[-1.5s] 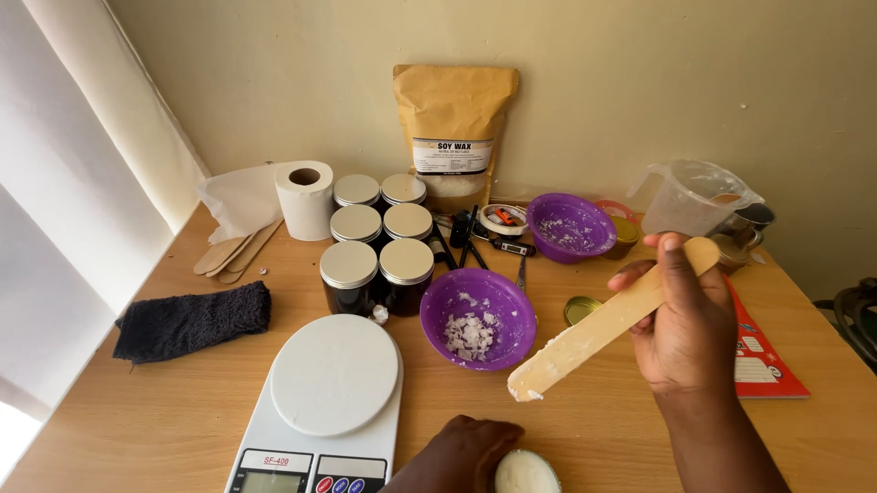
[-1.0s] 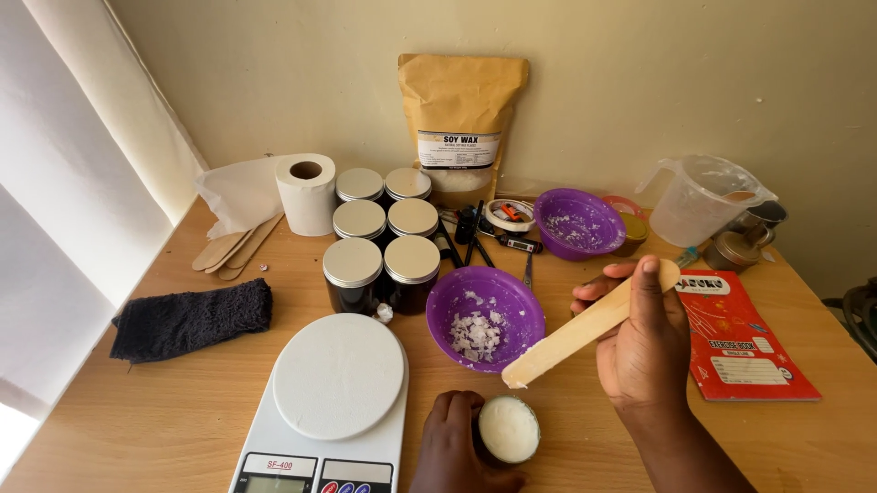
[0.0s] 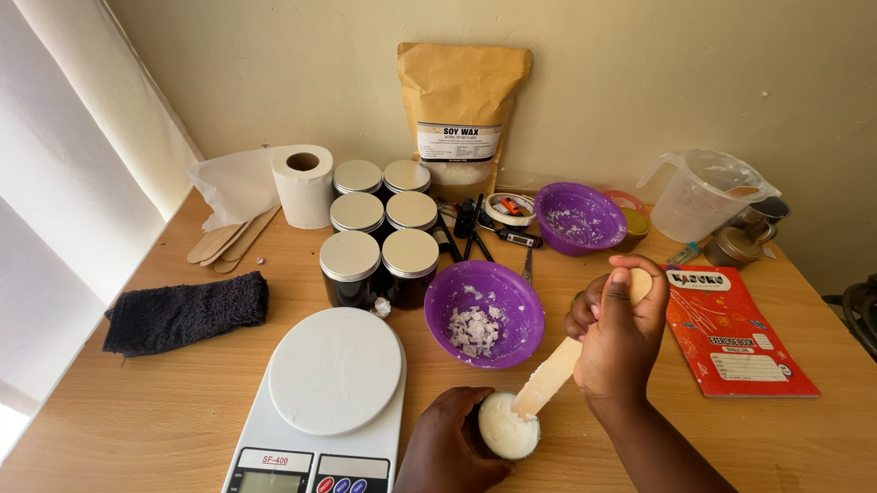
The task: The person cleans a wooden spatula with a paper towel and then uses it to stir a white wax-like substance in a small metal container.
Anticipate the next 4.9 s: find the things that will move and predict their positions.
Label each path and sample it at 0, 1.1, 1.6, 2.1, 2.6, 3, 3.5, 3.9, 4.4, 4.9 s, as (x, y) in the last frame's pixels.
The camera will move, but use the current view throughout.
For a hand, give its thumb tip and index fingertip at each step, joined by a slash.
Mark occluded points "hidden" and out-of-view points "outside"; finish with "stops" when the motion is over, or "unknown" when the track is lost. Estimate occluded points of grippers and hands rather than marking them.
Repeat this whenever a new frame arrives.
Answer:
wooden spatula: (578, 346) (570, 350) (561, 354) (554, 360) (561, 357) (590, 346) (573, 352) (561, 355) (550, 361) (584, 346)
right hand: (619, 270)/(615, 268) (606, 275)/(604, 274) (596, 280)/(592, 280) (585, 288)/(584, 287) (595, 282)/(596, 277) (633, 270)/(628, 271) (610, 274)/(607, 275) (595, 278)/(591, 281) (582, 288)/(578, 289) (627, 266)/(624, 268)

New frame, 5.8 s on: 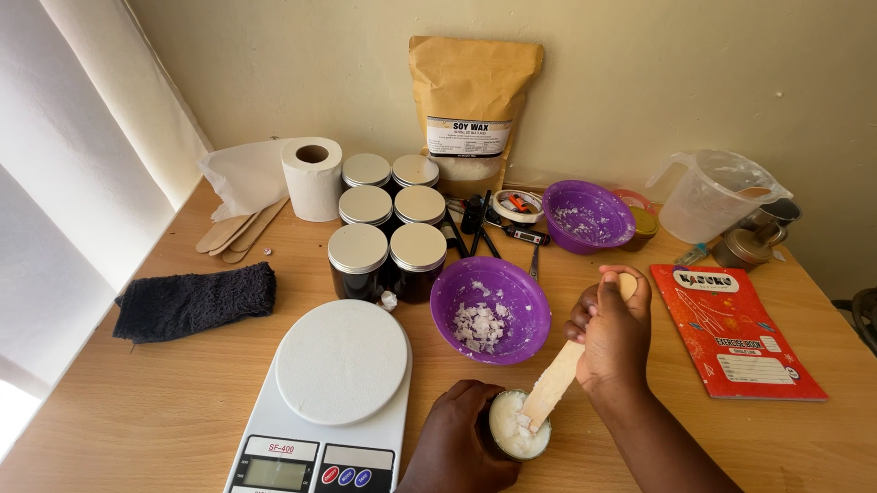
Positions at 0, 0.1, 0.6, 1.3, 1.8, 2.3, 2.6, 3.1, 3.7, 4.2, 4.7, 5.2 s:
wooden spatula: (577, 352) (573, 356) (563, 360) (588, 349) (574, 356) (556, 363) (595, 346) (600, 347) (561, 354) (580, 352) (594, 349) (568, 348)
left hand: (516, 461)/(512, 399) (515, 462)/(513, 398) (514, 468)/(499, 400) (522, 454)/(501, 394) (516, 454)/(502, 395) (516, 461)/(504, 395) (506, 465)/(499, 374) (516, 468)/(497, 398) (514, 475)/(511, 402) (509, 475)/(500, 379) (515, 472)/(504, 399) (514, 478)/(515, 401)
right hand: (609, 276)/(604, 275) (607, 280)/(603, 277) (597, 292)/(601, 285) (623, 271)/(618, 270) (611, 287)/(609, 283) (585, 304)/(594, 293) (638, 271)/(637, 271) (659, 277)/(644, 278) (613, 282)/(599, 293) (639, 267)/(618, 286) (667, 278)/(638, 294) (639, 272)/(617, 289)

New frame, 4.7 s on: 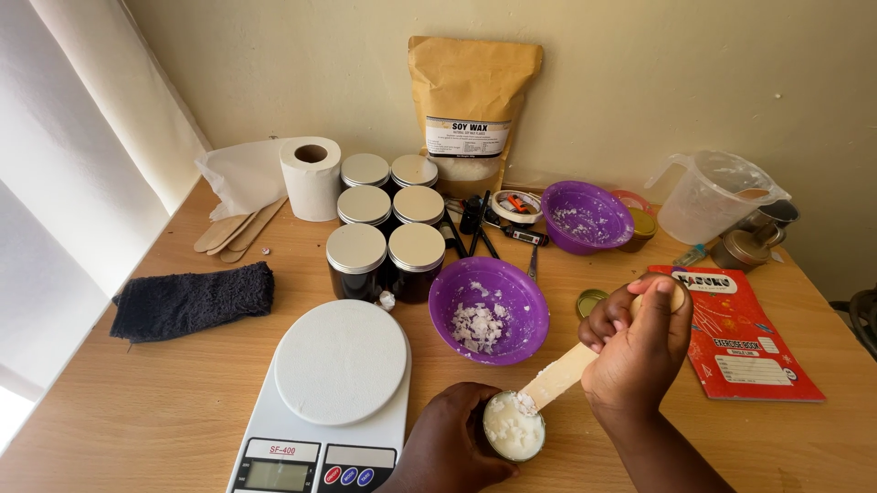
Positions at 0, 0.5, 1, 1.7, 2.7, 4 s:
wooden spatula: (592, 352) (567, 350) (588, 353) (583, 357) (587, 358) (593, 350)
left hand: (514, 475)/(503, 401) (512, 481)/(513, 403) (518, 492)/(502, 385) (510, 479)/(522, 410) (512, 469)/(511, 398) (509, 463)/(511, 399)
right hand: (665, 281)/(637, 297) (638, 274)/(616, 291) (645, 265)/(620, 286) (637, 280)/(617, 282) (628, 289)/(613, 336) (666, 271)/(628, 318)

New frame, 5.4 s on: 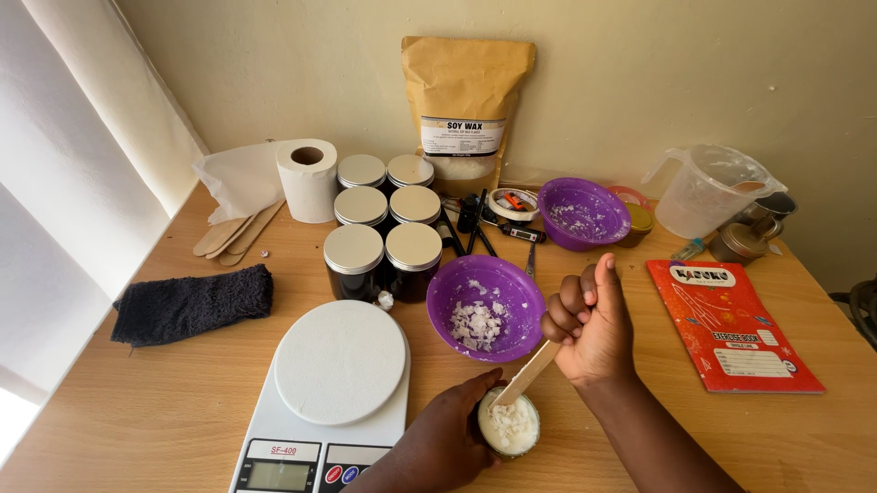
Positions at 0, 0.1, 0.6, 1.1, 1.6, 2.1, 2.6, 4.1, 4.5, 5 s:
wooden spatula: (550, 351) (555, 352) (580, 360) (590, 349) (575, 346) (555, 347) (549, 356) (573, 343) (547, 350) (587, 351)
left hand: (500, 462)/(502, 376) (504, 462)/(496, 371) (506, 464)/(492, 395) (515, 469)/(498, 389) (508, 468)/(505, 390) (499, 470)/(506, 387) (509, 492)/(497, 373) (506, 462)/(505, 396) (504, 471)/(523, 400) (498, 458)/(497, 395)
right hand: (610, 257)/(592, 303) (620, 258)/(598, 304) (642, 302)/(608, 344) (642, 272)/(616, 321) (642, 267)/(612, 311) (617, 255)/(598, 299) (602, 256)/(590, 299) (631, 260)/(604, 303) (590, 260)/(580, 300) (636, 267)/(609, 315)

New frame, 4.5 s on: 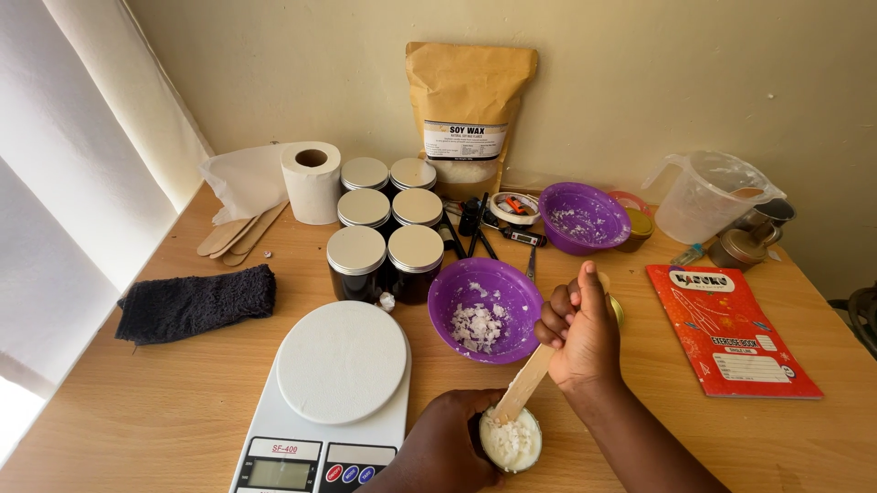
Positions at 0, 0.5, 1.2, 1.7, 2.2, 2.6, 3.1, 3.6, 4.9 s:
wooden spatula: (547, 352) (586, 353) (562, 347) (622, 330) (626, 279) (583, 302) (605, 302) (599, 308) (564, 322)
small metal container of white wax: (508, 437) (504, 426) (506, 428) (505, 371) (480, 259) (486, 267) (491, 264) (501, 269) (502, 271)
left hand: (503, 472)/(523, 401) (497, 459)/(497, 396) (498, 460)/(511, 399) (503, 390)/(506, 342) (448, 278)/(484, 228) (453, 286)/(493, 238) (452, 283)/(500, 242) (462, 288)/(512, 249) (463, 298)/(515, 257)
right hand: (589, 263)/(580, 303) (634, 270)/(608, 317) (619, 264)/(595, 305) (697, 282)/(676, 328) (628, 269)/(604, 280) (580, 286)/(558, 298) (607, 289)/(582, 304) (593, 292)/(575, 308) (546, 316)/(538, 318)

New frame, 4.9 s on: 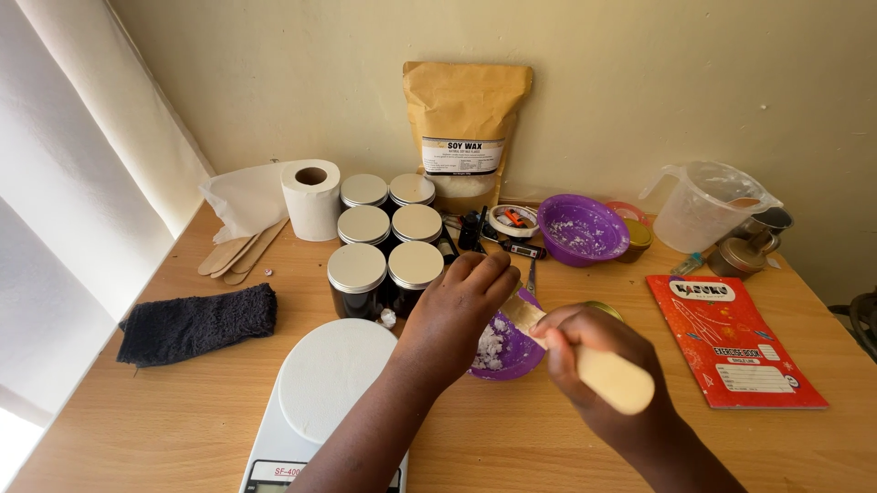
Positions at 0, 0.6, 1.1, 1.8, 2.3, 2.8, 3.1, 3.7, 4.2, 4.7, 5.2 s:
wooden spatula: (565, 342) (630, 308) (600, 348) (602, 366) (587, 366) (562, 372) (578, 364) (612, 358) (601, 344) (615, 334) (692, 280)
small metal container of white wax: (502, 289) (484, 285) (502, 462) (502, 438) (503, 437) (504, 437) (504, 437) (505, 437) (505, 437) (528, 416) (540, 324)
left hand: (464, 316)/(515, 274) (448, 316)/(474, 262) outside/(486, 436) (513, 480)/(491, 409) (512, 483)/(495, 409) (512, 484)/(494, 408) (510, 483)/(493, 407) (510, 478)/(493, 408) (511, 479)/(492, 405) (545, 458)/(521, 379) (564, 379)/(520, 271)
right hand: (547, 337)/(539, 338) (626, 282)/(609, 307) (641, 296)/(604, 312) (647, 331)/(622, 335) (628, 322)/(607, 331) (601, 324)/(582, 335) (626, 315)/(607, 327) (675, 312)/(647, 323) (667, 311)/(644, 315) (669, 299)/(653, 300) (713, 231)/(713, 261)

